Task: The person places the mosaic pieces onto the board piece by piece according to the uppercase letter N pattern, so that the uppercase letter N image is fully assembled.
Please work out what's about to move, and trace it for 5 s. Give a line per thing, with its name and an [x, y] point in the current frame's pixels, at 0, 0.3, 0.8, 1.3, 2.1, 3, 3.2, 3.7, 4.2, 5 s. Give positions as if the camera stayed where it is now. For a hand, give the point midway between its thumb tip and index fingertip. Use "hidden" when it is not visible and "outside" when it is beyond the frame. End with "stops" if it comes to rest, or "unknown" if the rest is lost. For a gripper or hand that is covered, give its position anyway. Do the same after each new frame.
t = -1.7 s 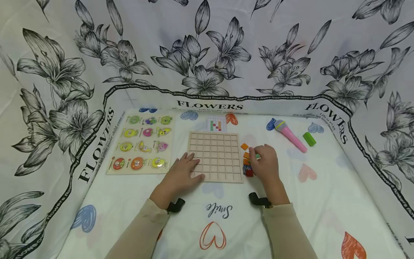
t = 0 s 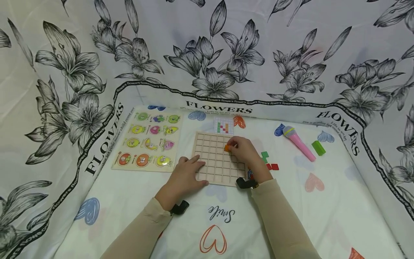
orange square tile: hidden hidden hidden hidden [252, 159] [228, 152] [227, 154] stops
right hand: [224, 146] [223, 147] [222, 149] [233, 146] [248, 160] [226, 152] [224, 153] [223, 155] [225, 155] [247, 166]

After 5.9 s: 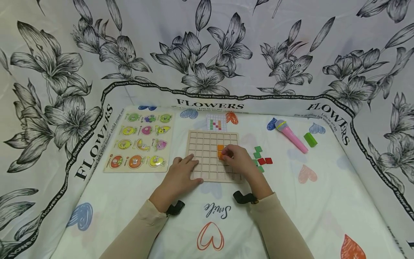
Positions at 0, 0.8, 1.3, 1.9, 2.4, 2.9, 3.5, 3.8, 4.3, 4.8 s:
red square tile: [268, 160] [268, 160] [268, 160] [268, 159] [269, 160] [247, 156] [221, 166] stops
right hand: [218, 157] [215, 160] [215, 161] [261, 155] [266, 161] [243, 155] [217, 167] [217, 168] [222, 166] [245, 171]

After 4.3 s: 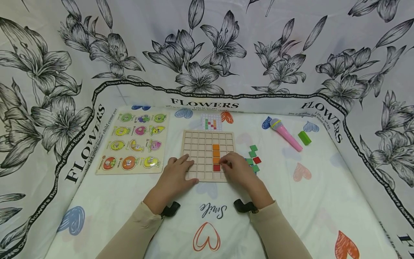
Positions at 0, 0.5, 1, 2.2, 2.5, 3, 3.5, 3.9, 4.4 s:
red square tile: hidden [244, 172] [244, 170] [207, 160] stops
left hand: [192, 172] [184, 171] [183, 173] [183, 175] unknown
right hand: [217, 165] [241, 170] [239, 172] [203, 160] [202, 160] [205, 157] [252, 154] [254, 159] [257, 161]

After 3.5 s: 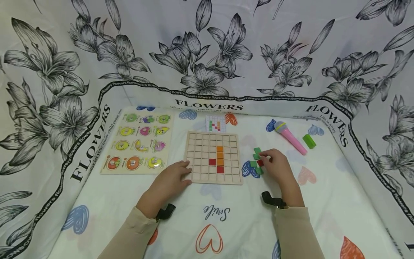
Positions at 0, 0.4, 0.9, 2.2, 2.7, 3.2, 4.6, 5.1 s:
red square tile: [261, 163] [261, 163] [264, 162] [205, 154] stops
green square tile: [257, 150] [257, 150] [257, 150] [257, 150] [257, 150] hidden [218, 146] [199, 146]
right hand: [256, 156] [258, 161] [261, 164] [200, 154] [200, 155] [242, 142] [214, 144] [192, 146]

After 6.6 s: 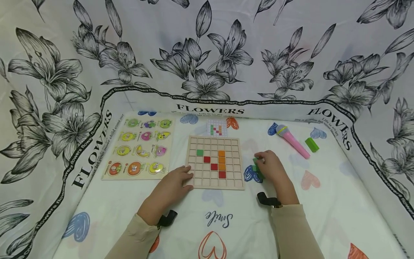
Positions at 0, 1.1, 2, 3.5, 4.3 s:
green square tile: [256, 160] [224, 158] [199, 159] stops
green square tile: [255, 168] [255, 168] [255, 168] [256, 169] [209, 162]
right hand: [251, 157] [222, 158] [194, 158] [252, 168] [205, 161]

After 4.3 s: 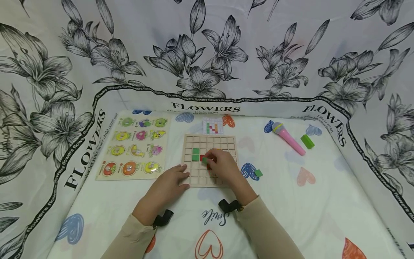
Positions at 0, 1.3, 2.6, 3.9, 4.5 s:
green square tile: [205, 161] [194, 164] stops
green square tile: [258, 173] [258, 173] [260, 174] [194, 169] [194, 172]
right hand: [201, 159] [213, 159] [256, 176] [189, 168] [189, 173]

